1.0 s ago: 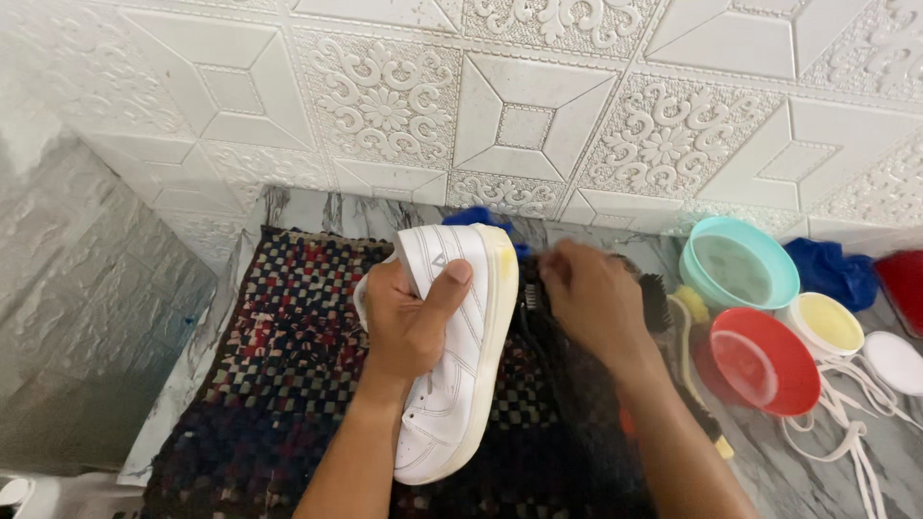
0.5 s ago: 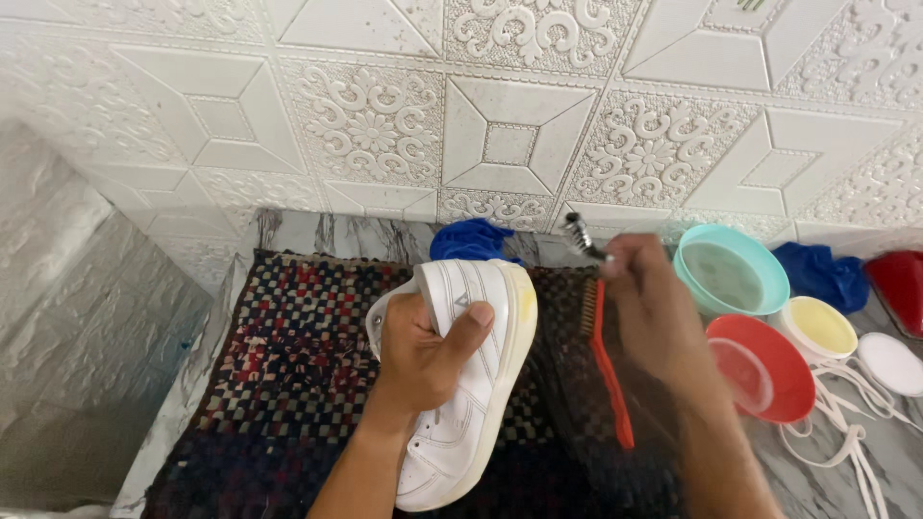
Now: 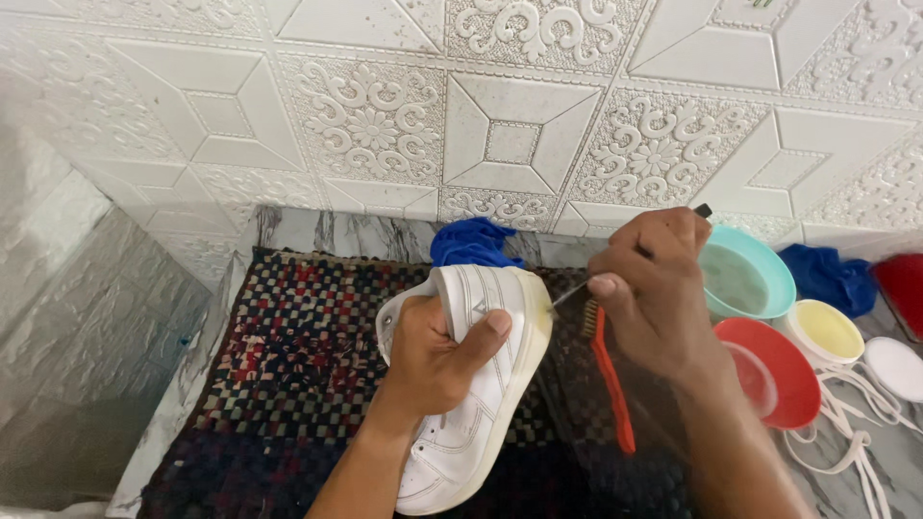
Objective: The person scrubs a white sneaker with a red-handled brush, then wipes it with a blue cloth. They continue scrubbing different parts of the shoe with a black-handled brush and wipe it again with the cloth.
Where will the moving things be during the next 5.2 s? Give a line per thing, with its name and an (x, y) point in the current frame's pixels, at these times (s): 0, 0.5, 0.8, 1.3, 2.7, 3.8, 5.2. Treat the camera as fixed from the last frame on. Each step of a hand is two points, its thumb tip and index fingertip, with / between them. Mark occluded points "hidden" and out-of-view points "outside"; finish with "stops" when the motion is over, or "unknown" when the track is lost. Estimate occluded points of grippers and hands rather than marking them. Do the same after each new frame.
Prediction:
white sneaker with yellowed sole: (473, 386) (464, 385) (468, 381) (469, 377) (477, 370) (446, 354) (443, 363)
slim black-handled brush: (627, 259) (627, 281) (633, 296) (611, 338) (673, 285) (564, 339) (826, 411)
left hand: (504, 321)/(457, 364) (488, 316)/(450, 359) (494, 313)/(467, 351) (486, 306)/(481, 329) (516, 288)/(498, 321) (469, 273)/(469, 300) (451, 279)/(465, 278)
right hand: (595, 285)/(589, 284) (568, 346)/(585, 313) (550, 355)/(594, 334) (539, 390)/(583, 377) (556, 347)/(586, 330) (495, 422)/(514, 389) (753, 402)/(779, 399)

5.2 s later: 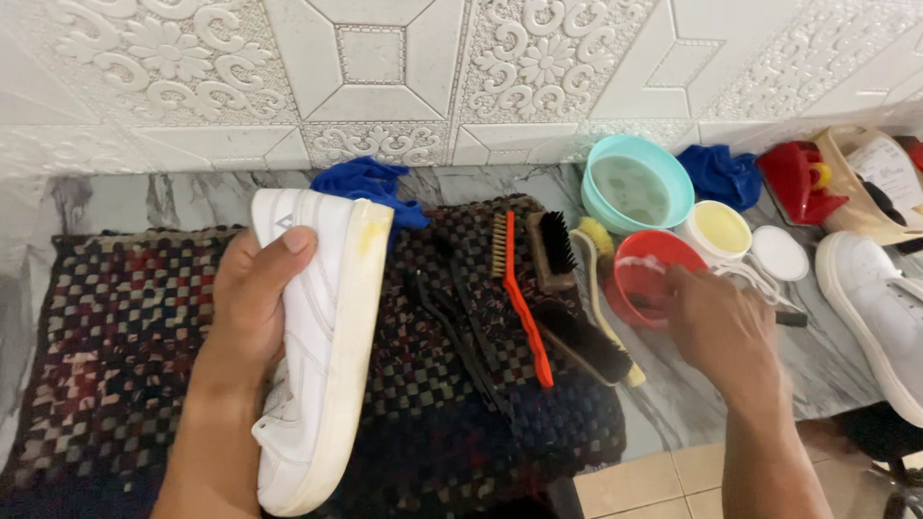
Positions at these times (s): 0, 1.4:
white sneaker with yellowed sole: (320, 346) (295, 350)
slim black-handled brush: (721, 308) (428, 306)
right hand: (658, 310)/(680, 302) (390, 333)/(409, 316)

